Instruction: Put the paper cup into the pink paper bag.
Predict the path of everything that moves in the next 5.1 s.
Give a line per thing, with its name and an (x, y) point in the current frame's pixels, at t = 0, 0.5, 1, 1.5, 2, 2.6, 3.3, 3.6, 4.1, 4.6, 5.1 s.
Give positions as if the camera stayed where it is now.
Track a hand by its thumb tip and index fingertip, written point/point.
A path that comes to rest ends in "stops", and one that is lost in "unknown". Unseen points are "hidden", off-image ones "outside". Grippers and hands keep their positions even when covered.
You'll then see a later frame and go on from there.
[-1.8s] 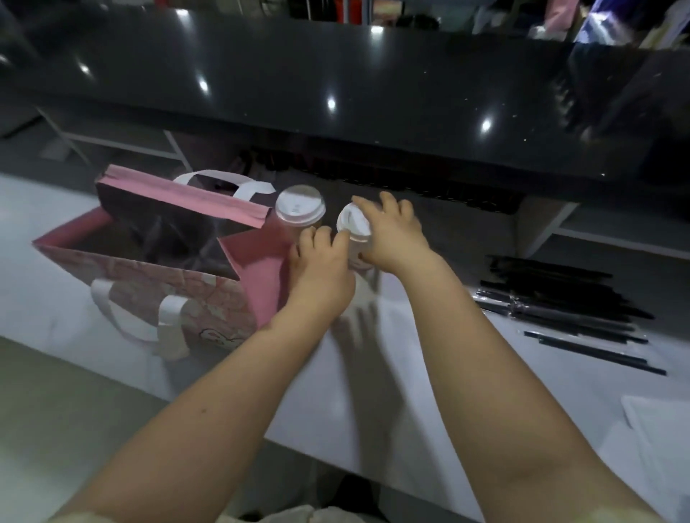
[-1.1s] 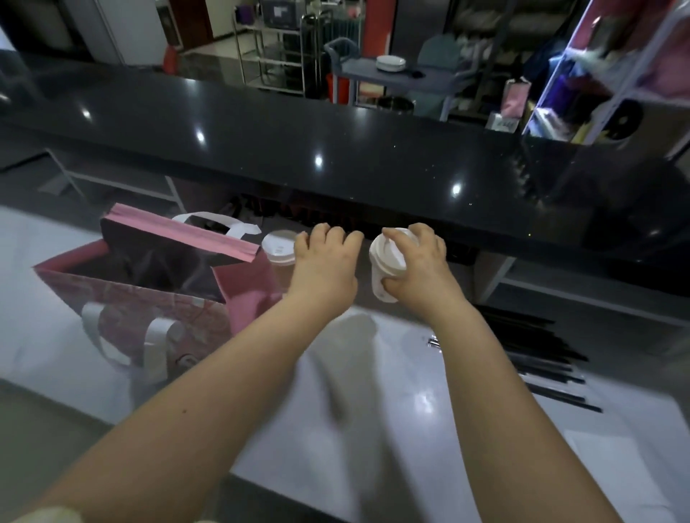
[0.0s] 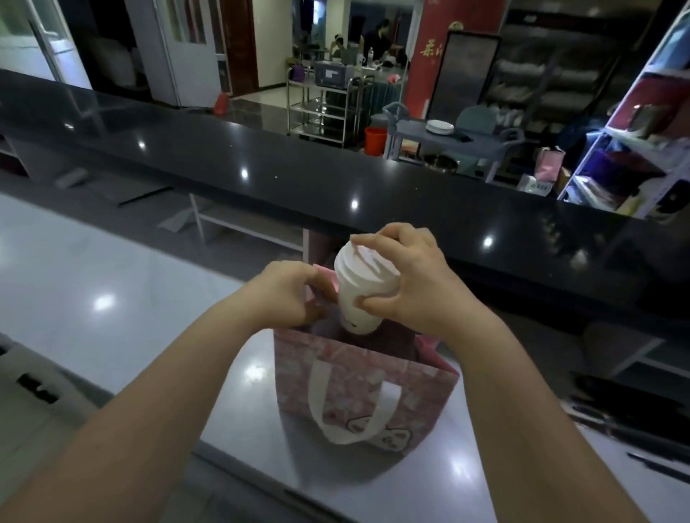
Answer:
white lidded paper cup: (364, 286) (345, 340) (333, 357) (318, 372) (317, 369) (342, 364) stops
brown lidded paper cup: (418, 315) (418, 315) (418, 315) (418, 315) (418, 315) (418, 315) (418, 315) (418, 312) (430, 317) (490, 282) (406, 290)
pink paper bag with white handles: (361, 377) (336, 379) (348, 385) (354, 388) (353, 387) (355, 370) (355, 370) (355, 370) (355, 370) (355, 370) (363, 383)
left hand: (327, 309)/(338, 300) (322, 350)/(347, 280) (296, 393)/(346, 295) (303, 397)/(335, 291) (306, 387)/(335, 290) (343, 262)/(356, 230) (405, 281)/(423, 275) (399, 280)/(416, 273) (399, 270)/(423, 260) (409, 305)/(433, 286) (354, 345)/(371, 333)
right hand: (358, 300)/(352, 233) (336, 363)/(336, 304) (336, 364)/(347, 313) (302, 387)/(321, 324) (302, 391)/(322, 330) (384, 291)/(377, 277) (432, 317)/(425, 287) (413, 319)/(410, 283) (426, 336)/(426, 287) (479, 305)/(487, 248) (403, 306)/(406, 232)

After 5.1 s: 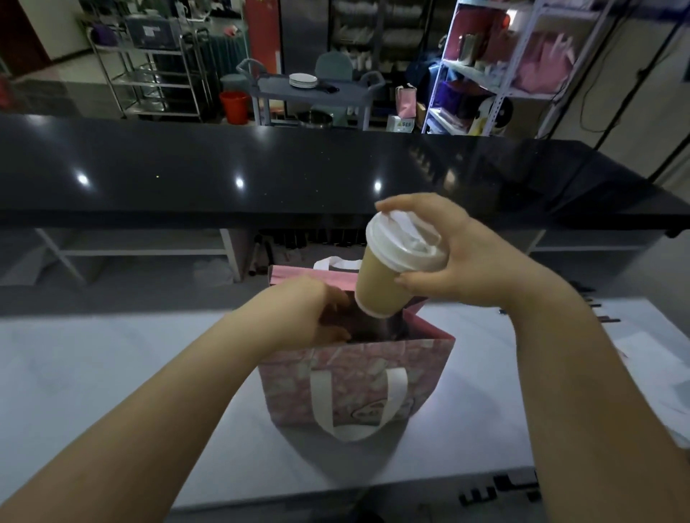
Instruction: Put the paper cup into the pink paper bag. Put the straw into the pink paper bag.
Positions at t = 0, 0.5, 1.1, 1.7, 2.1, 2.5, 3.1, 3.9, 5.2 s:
brown lidded paper cup: (396, 263) (385, 338) (371, 354) (366, 365) (382, 381) hidden hidden hidden hidden
pink paper bag with white handles: (354, 361) (356, 370) (362, 366) (367, 372) (359, 372) (397, 373) stops
left hand: (349, 334)/(357, 315) (350, 385)/(345, 270) (359, 397)/(353, 278) (366, 397)/(356, 282) (354, 346)/(354, 277) (478, 358)/(472, 324) outside outside (555, 318)/(542, 307)
right hand: (399, 281)/(380, 205) (387, 359)/(370, 304) (374, 378)/(365, 317) (350, 386)/(359, 324) (363, 362)/(362, 320) (521, 386)/(504, 358) outside outside (550, 296)/(544, 294)

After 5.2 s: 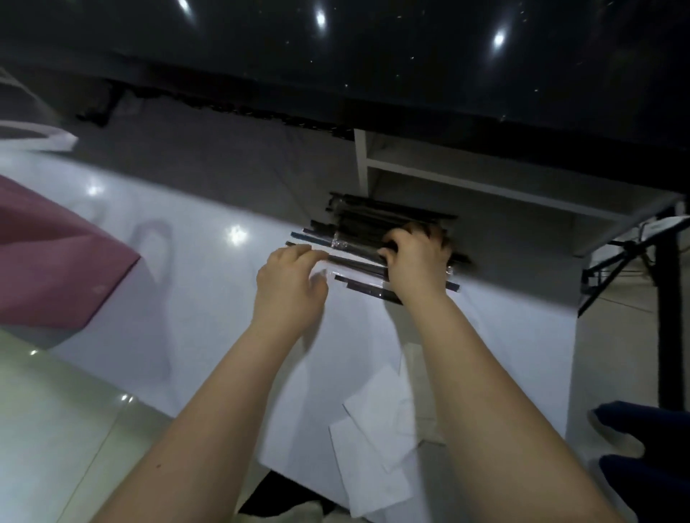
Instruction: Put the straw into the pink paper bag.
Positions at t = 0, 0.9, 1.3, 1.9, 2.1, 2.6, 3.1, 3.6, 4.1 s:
wrapped black straw: (399, 237) (351, 209) (67, 201) outside outside outside outside hidden hidden
pink paper bag with white handles: (54, 259) (54, 259) (54, 259) (54, 259) (54, 259) outside (36, 246) (7, 248) outside
left hand: (319, 276)/(324, 255) (267, 249)/(273, 218) outside/(4, 187) outside outside outside outside outside outside
right hand: (388, 247)/(388, 241) (378, 220)/(372, 216) (80, 212)/(102, 232) outside outside outside outside outside outside

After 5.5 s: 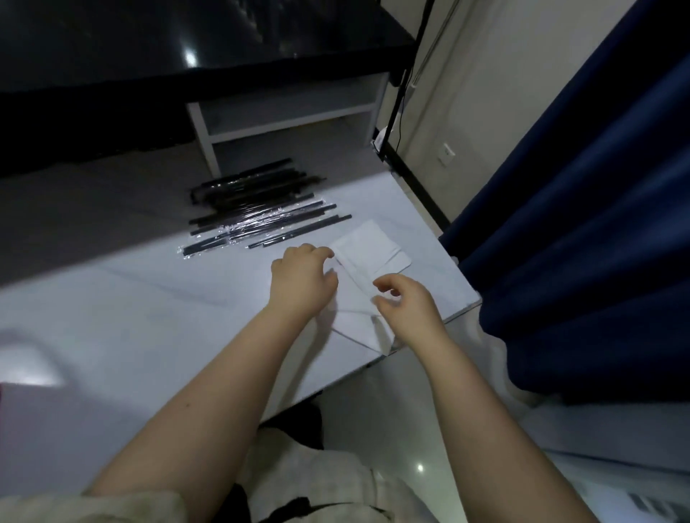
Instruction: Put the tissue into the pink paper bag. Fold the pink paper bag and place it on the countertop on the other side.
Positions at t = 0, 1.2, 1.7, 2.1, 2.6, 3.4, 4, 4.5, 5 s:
white tissue: (370, 256) (342, 220) (166, 423) outside hidden outside hidden hidden hidden
left hand: (330, 269)/(329, 251) (298, 291)/(282, 273) (144, 519)/(90, 518) outside unknown
right hand: (375, 297)/(371, 282) (351, 215)/(360, 213) (186, 417)/(189, 421) outside unknown

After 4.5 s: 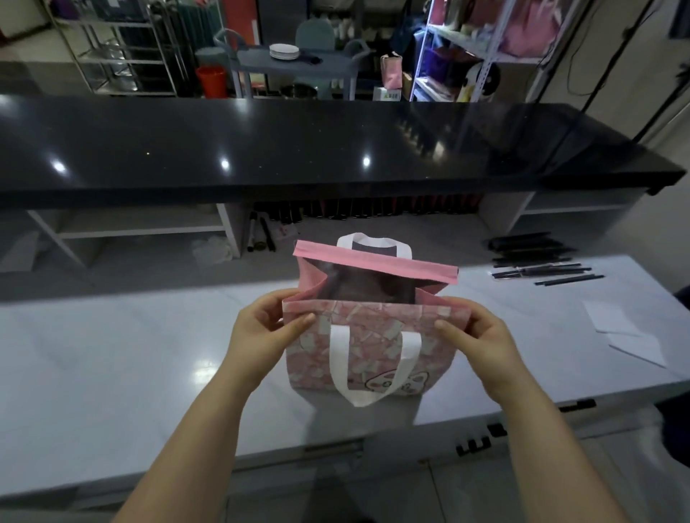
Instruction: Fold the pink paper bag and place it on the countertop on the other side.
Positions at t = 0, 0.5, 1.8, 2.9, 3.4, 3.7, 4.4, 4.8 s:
pink paper bag with white handles: (372, 329) (372, 328) (374, 326) (373, 328) (366, 331) (367, 328) (282, 335) (259, 329)
left hand: (312, 317)/(308, 292) (308, 308)/(314, 305) (324, 298)/(310, 265) (365, 284)/(374, 281) (335, 284)/(348, 280) (319, 288)/(324, 288) (194, 332)/(199, 324) (232, 399)/(171, 381)
right hand: (436, 325)/(434, 304) (429, 298)/(431, 295) (433, 292)/(438, 281) (385, 280)/(378, 278) (402, 285)/(396, 289) (413, 278)/(409, 285) (346, 268)/(333, 272) (313, 346)/(316, 292)

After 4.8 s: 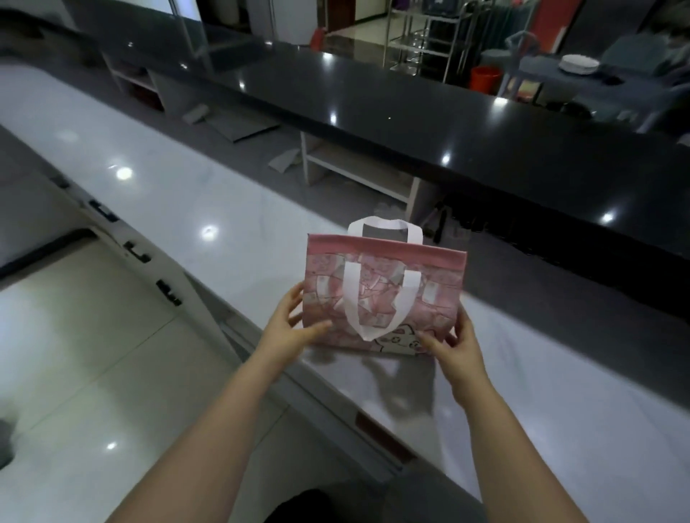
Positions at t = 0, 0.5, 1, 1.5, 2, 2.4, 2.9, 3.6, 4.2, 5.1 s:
pink paper bag with white handles: (383, 294) (264, 225) outside outside outside outside outside outside outside outside
left hand: (332, 322)/(306, 282) (216, 280)/(182, 259) outside outside outside outside outside outside outside outside
right hand: (415, 335)/(448, 294) (304, 261)/(333, 218) outside outside outside outside outside outside outside outside

